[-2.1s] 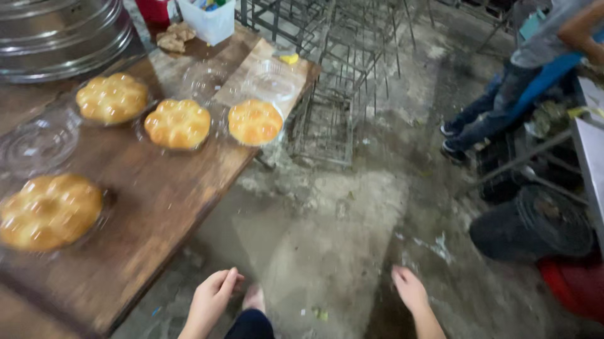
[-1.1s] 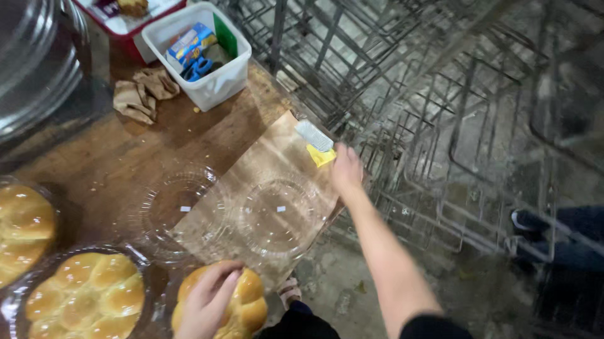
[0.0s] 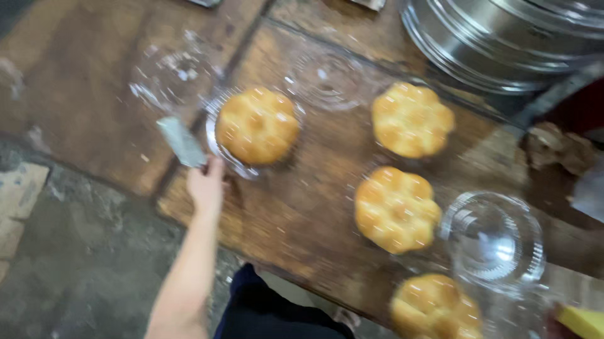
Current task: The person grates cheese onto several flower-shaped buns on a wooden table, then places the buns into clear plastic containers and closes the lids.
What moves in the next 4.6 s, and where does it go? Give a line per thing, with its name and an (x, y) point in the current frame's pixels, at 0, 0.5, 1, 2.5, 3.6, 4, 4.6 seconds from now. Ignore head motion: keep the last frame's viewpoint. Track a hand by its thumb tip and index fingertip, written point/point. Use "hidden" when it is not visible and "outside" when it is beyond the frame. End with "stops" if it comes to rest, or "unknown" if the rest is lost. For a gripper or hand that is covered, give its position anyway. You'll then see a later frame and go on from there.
small metal hand grater: (182, 143) (207, 155) (230, 164) (237, 145) (225, 149) (260, 155) (259, 171)
yellow block of cheese: (580, 322) (297, 168) (208, 138) (221, 114) (210, 112) (243, 109) (223, 147)
left hand: (217, 158)/(213, 160) (197, 177)/(195, 175) (204, 165)/(213, 176) (209, 144)/(218, 155) (195, 155)/(207, 162) (223, 164)/(232, 171) (220, 181)/(232, 188)
right hand: (556, 277)/(560, 264) (292, 164)/(304, 145) (198, 154)/(194, 123) (211, 128)/(203, 103) (203, 126)/(194, 89) (230, 124)/(238, 78) (213, 161)/(207, 126)

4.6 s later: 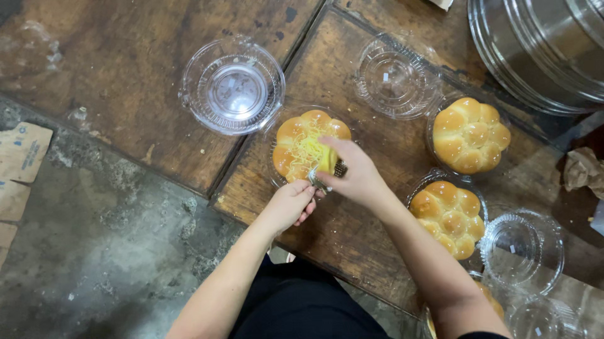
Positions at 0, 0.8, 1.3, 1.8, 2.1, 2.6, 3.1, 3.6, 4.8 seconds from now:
small metal hand grater: (327, 172) (307, 143) (334, 150) (458, 244) (464, 253) (458, 238) (467, 226) (449, 244) (471, 242)
yellow block of cheese: (327, 159) (316, 127) (410, 151) (489, 255) (502, 267) (492, 230) (492, 242) (490, 245) (521, 251)
left hand: (312, 190)/(322, 197) (295, 161)/(303, 168) (307, 170)/(313, 177) (447, 256)/(446, 262) (455, 263)/(455, 269) (444, 244)/(443, 251) (451, 237)/(450, 243) (433, 252)/(436, 258) (454, 253)/(455, 257)
right hand: (321, 176)/(322, 139) (310, 144)/(317, 117) (419, 150)/(423, 147) (473, 251)/(485, 241) (488, 266)/(497, 255) (480, 230)/(490, 222) (481, 243)/(488, 234) (479, 241)/(489, 237) (510, 244)/(523, 241)

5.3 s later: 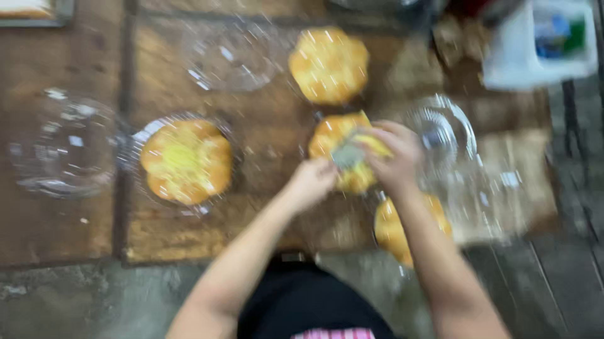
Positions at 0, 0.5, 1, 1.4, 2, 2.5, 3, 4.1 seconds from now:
small metal hand grater: (347, 153) (431, 218) (439, 238) (421, 221) (446, 239) (424, 239) (430, 223) (442, 208)
yellow block of cheese: (373, 145) (437, 231) (447, 243) (430, 220) (449, 248) (434, 228) (501, 209) (526, 139)
left hand: (337, 166)/(340, 169) (413, 239)/(414, 241) (426, 260)/(425, 264) (412, 238)/(411, 243) (430, 258)/(431, 262) (409, 256)/(412, 258) (408, 247)/(411, 249) (419, 231)/(421, 233)
right hand: (366, 146)/(369, 131) (442, 229)/(451, 219) (450, 257)/(454, 242) (434, 233)/(435, 221) (458, 253)/(464, 244) (434, 237)/(438, 228) (527, 217)/(511, 206) (530, 131)/(527, 131)

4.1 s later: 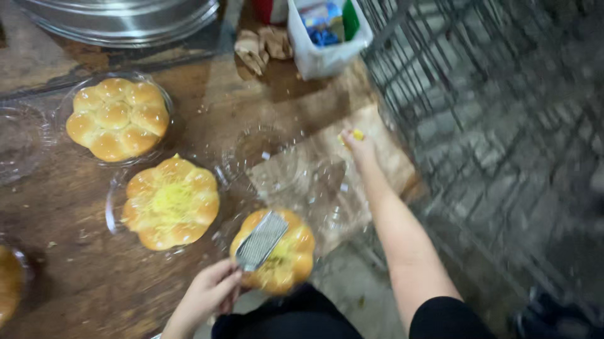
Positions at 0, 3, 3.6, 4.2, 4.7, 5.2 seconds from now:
small metal hand grater: (261, 240) hidden hidden (279, 240) (270, 269) (272, 274)
right hand: (344, 132)/(346, 131) outside outside (352, 109)/(347, 100) (355, 158)/(359, 148) (348, 132)/(350, 136)

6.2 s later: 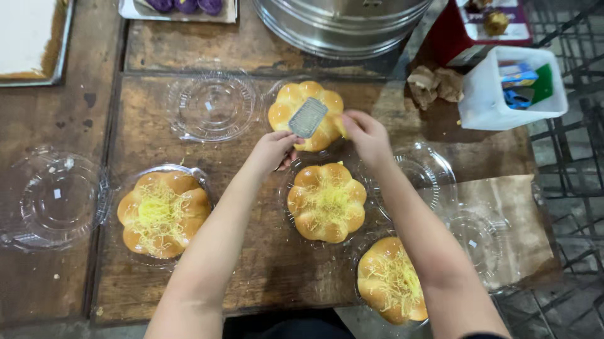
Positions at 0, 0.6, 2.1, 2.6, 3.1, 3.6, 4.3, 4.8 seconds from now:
small metal hand grater: (308, 118) hidden (306, 98) (290, 109) (295, 94) (302, 97) (248, 123) (151, 206)
yellow block of cheese: (342, 126) hidden hidden hidden hidden hidden (326, 102) (183, 186)
left hand: (294, 139)/(302, 144) (295, 124)/(302, 131) (300, 110)/(305, 116) (279, 125)/(287, 128) (284, 113)/(289, 118) (295, 113)/(301, 118) (242, 159)/(252, 158) (141, 242)/(157, 238)
right hand: (347, 124)/(343, 119) (298, 112)/(298, 106) (305, 92)/(304, 85) (292, 98)/(293, 92) (294, 90)/(295, 82) (310, 90)/(309, 83) (349, 93)/(333, 88) (199, 179)/(193, 165)

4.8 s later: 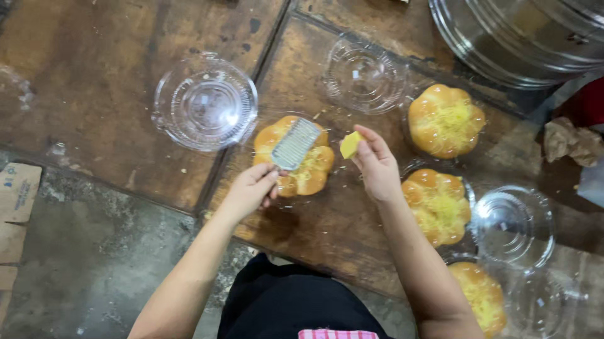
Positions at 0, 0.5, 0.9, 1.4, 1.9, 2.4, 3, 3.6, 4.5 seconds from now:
small metal hand grater: (295, 144) (276, 178) (263, 176) (247, 152) (281, 133) (282, 172) (255, 167) (252, 149) (280, 130)
yellow block of cheese: (350, 144) hidden hidden hidden hidden hidden hidden hidden (321, 141)
left hand: (276, 172)/(286, 174) (266, 191)/(274, 196) (249, 194)/(258, 198) (230, 164)/(241, 169) (265, 153)/(273, 156) (268, 189)/(277, 192) (242, 179)/(252, 185) (241, 160)/(251, 164) (254, 152)/(264, 155)
right hand: (362, 144)/(357, 127) (273, 180)/(257, 165) (263, 188)/(240, 173) (246, 145)/(230, 133) (275, 144)/(263, 132) (278, 179)/(263, 167) (254, 166)/(241, 156) (256, 152)/(240, 142) (326, 138)/(322, 122)

